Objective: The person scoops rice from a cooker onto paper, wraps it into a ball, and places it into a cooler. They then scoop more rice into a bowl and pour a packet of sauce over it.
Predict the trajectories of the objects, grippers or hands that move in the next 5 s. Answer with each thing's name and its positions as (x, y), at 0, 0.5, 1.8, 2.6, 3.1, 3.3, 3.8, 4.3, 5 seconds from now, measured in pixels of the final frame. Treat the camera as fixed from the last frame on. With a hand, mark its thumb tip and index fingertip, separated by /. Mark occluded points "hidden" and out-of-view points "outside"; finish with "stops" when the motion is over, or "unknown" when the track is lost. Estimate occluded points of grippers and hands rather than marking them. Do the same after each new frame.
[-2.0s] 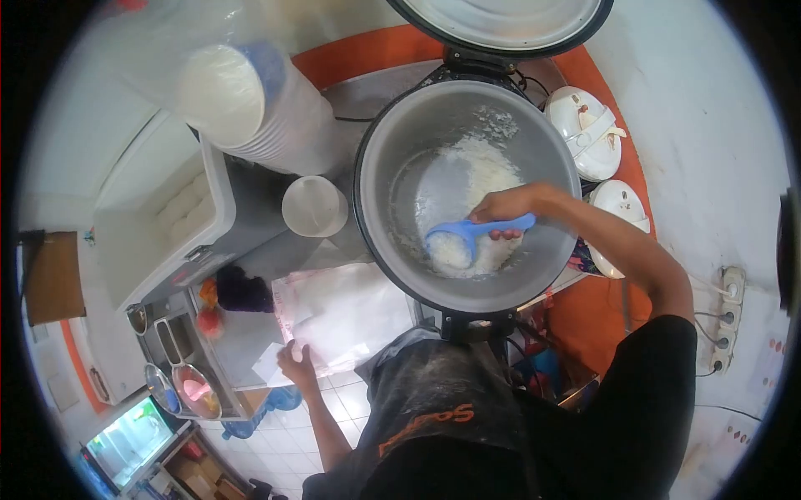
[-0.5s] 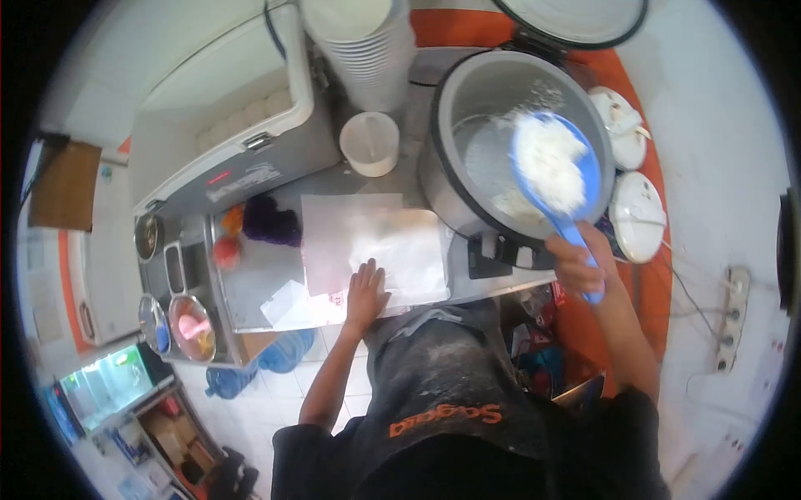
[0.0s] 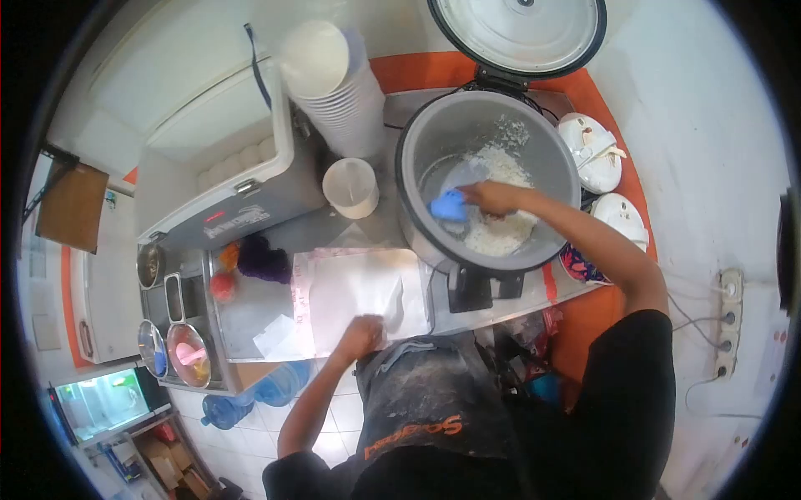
blue plastic rice scoop: (449, 206) (479, 233) (475, 231) (377, 299) (372, 295) (355, 299) (369, 304) stops
white wrapping paper sheet: (357, 300) (347, 301) (340, 297) (363, 297) (359, 302) (362, 299) (361, 299) (378, 297) (368, 300)
portion of white rice: hidden (482, 243) (455, 223) (357, 305) (359, 306) (357, 314) (355, 306) (356, 308) hidden
left hand: (380, 330)/(380, 323) (369, 321)/(347, 305) (308, 327)/(298, 312) (332, 325)/(331, 306) (335, 320)/(329, 296) (343, 318)/(342, 281) (343, 290)/(342, 259) (353, 258)/(347, 252) (346, 280)/(343, 263)
right hand: (468, 195)/(458, 191) (492, 220)/(484, 221) (499, 249)/(485, 265) (391, 315)/(394, 298) (383, 312)/(389, 289) (373, 313)/(372, 290) (385, 318)/(392, 296) (377, 320)/(381, 298) (386, 326)/(373, 305)

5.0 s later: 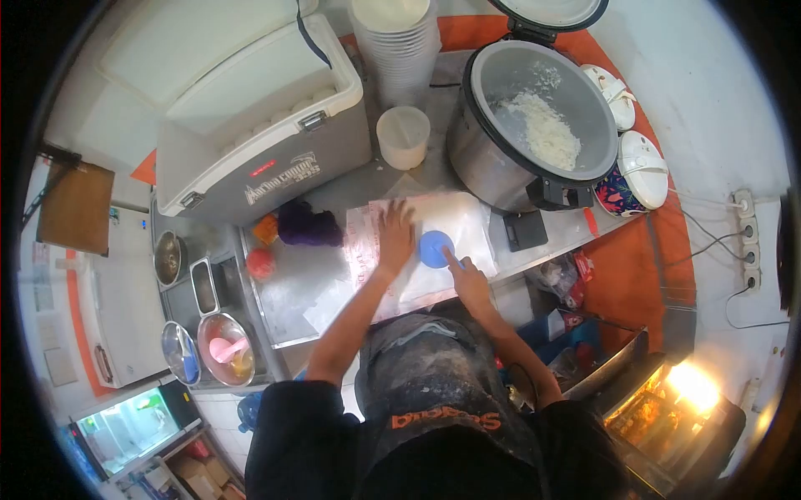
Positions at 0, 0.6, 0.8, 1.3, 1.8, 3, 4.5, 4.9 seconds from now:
blue plastic rice scoop: (436, 249) (436, 244) (438, 246) (563, 241) hidden hidden hidden hidden
left hand: (414, 223)/(410, 205) (415, 265)/(410, 242) (416, 268)/(411, 245) (429, 295)/(423, 272) (429, 287)/(426, 283) (425, 283)/(421, 274) (450, 289)/(441, 255) unknown
right hand: (459, 268)/(445, 244) (451, 262)/(444, 240) (455, 264)/(447, 242) (564, 253)/(573, 236) (515, 255)/(511, 247) (479, 256)/(480, 253) (457, 217)/(462, 213) (434, 193)/(433, 190)

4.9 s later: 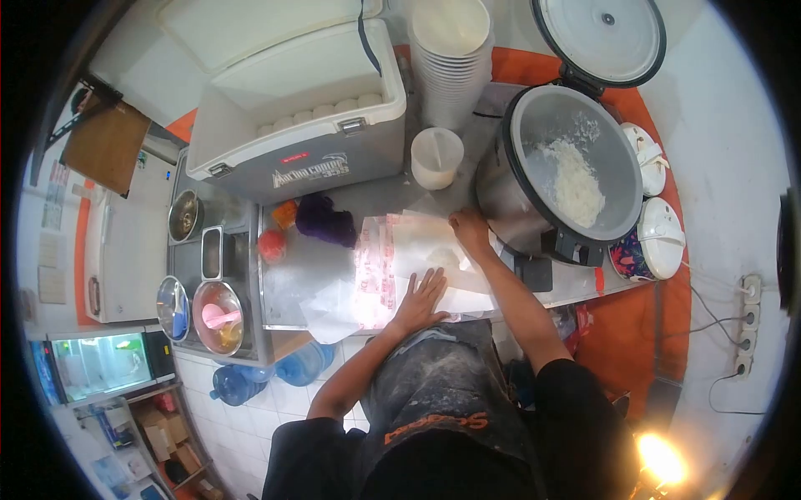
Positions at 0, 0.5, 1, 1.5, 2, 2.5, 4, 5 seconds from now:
right hand: (453, 219)/(453, 216) (449, 224)/(449, 221) (468, 249)/(468, 239) (483, 247)/(485, 242) (485, 257)/(489, 251) (450, 263)/(454, 261) (473, 261)/(472, 249) (501, 264)/(499, 262)

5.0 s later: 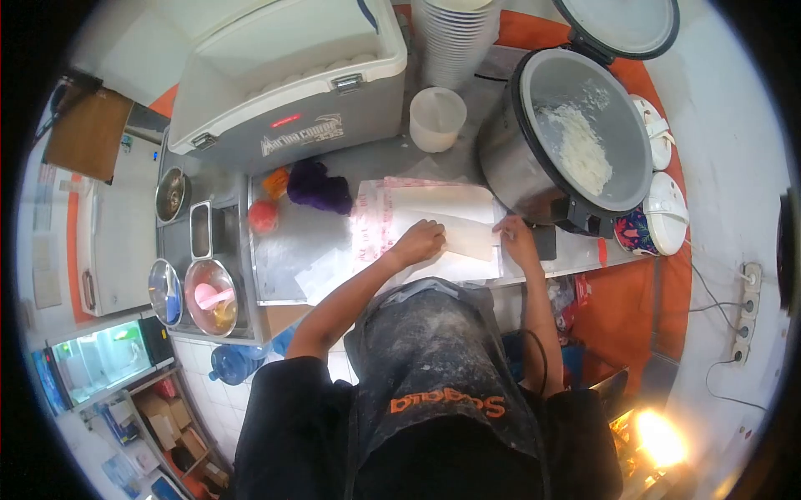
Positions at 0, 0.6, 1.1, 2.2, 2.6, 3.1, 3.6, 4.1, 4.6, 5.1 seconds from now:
white wrapping paper sheet: (456, 235) (452, 235) (446, 231) (446, 231) (453, 233) (441, 218) (291, 217) (193, 160) (173, 73) (238, 112)
portion of white rice: hidden hidden (446, 231) (447, 232) (454, 233) (441, 218) (290, 217) (192, 160) (173, 73) (238, 112)
left hand: (440, 243)/(440, 241) (439, 237)/(437, 236) (421, 238)/(424, 230) (420, 230)/(423, 229) (430, 241)/(432, 239) (425, 251)/(425, 245) (263, 234)/(264, 222) (187, 188)/(183, 161) (180, 75)/(183, 60) (244, 108)/(243, 101)
right hand: (506, 231)/(504, 229) (466, 225)/(464, 227) (466, 246)/(467, 233) (468, 231)/(469, 226) (473, 224)/(473, 222) (450, 200)/(440, 190) (290, 183)/(289, 193) (195, 143)/(214, 131) (176, 55)/(193, 44) (318, 91)/(330, 93)

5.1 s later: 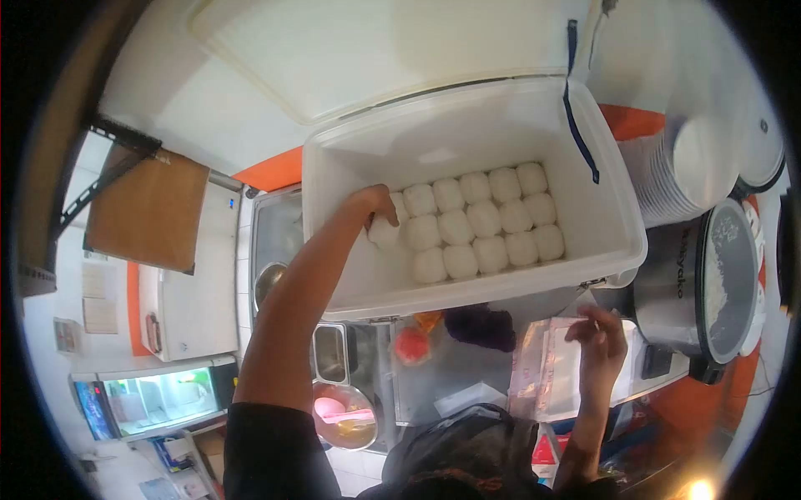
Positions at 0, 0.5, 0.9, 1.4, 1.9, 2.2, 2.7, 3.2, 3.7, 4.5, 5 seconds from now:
blue plastic rice scoop: hidden hidden hidden hidden hidden hidden hidden hidden hidden (715, 246) (713, 265)
white wrapping paper sheet: (383, 230) (390, 236) (392, 238) (397, 239) hidden hidden hidden hidden hidden hidden hidden
portion of white rice: (383, 230) (390, 236) (392, 238) (397, 239) hidden hidden hidden hidden hidden hidden hidden
small white paper piece: (468, 400) (468, 400) (468, 400) (468, 400) (468, 400) (472, 397) (444, 382) (445, 377) (455, 372) (457, 386) (457, 386)
left hand: (394, 228)/(382, 208) (393, 235)/(383, 219) (388, 234)/(380, 225) (394, 210)/(393, 205) (415, 262)/(414, 274) (505, 420)/(501, 406) (495, 370)/(476, 354) (482, 393)/(459, 382) (461, 396)/(442, 392) (694, 376)/(695, 370) (684, 367)/(685, 361)
right hand: (598, 333)/(587, 309) (594, 342)/(581, 328) (580, 333)/(568, 321) (568, 337)/(562, 326) (630, 395)/(630, 391) (683, 384)/(693, 384) (695, 340)/(705, 334) (694, 330)/(699, 323) (712, 339)/(715, 332) (724, 252)/(721, 230) (724, 261)/(720, 250)

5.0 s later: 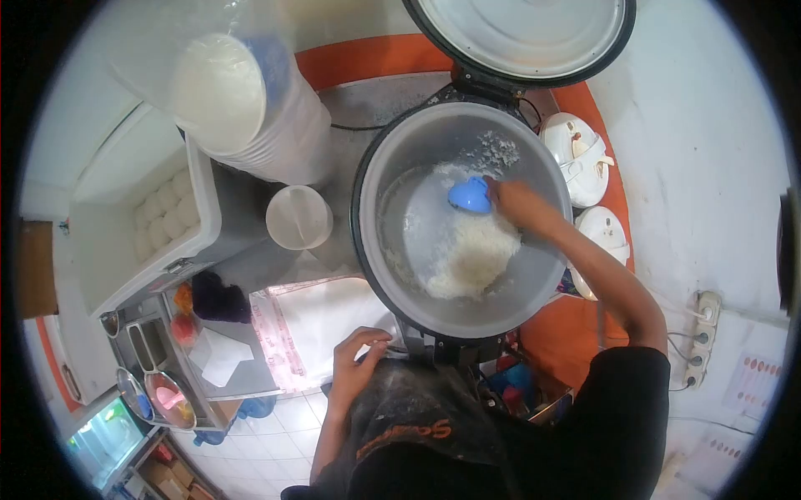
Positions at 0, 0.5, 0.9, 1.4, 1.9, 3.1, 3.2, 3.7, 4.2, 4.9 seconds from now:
blue plastic rice scoop: (471, 195) (437, 280) (463, 223) (440, 281) (453, 261) (462, 296) (392, 347) (336, 342) (332, 349) (441, 363)
portion of white rice: hidden hidden hidden hidden (443, 272) (455, 276) (378, 336) hidden hidden (335, 349)
left hand: (387, 342)/(389, 334) (437, 365)/(432, 339) (439, 361)/(429, 337) (437, 362)/(429, 339) (432, 370)/(425, 340) (308, 360)/(299, 339) (299, 364)/(292, 338) (299, 368)/(293, 339) (300, 368)/(294, 338) (326, 383)/(322, 371)
right hand: (490, 188)/(485, 174) (453, 266)/(441, 259) (476, 212)/(463, 199) (456, 268)/(445, 257) (479, 248)/(466, 255) (471, 327)/(464, 358) (415, 368)/(409, 393) (352, 361)/(346, 344) (345, 367)/(343, 348) (442, 377)/(455, 363)

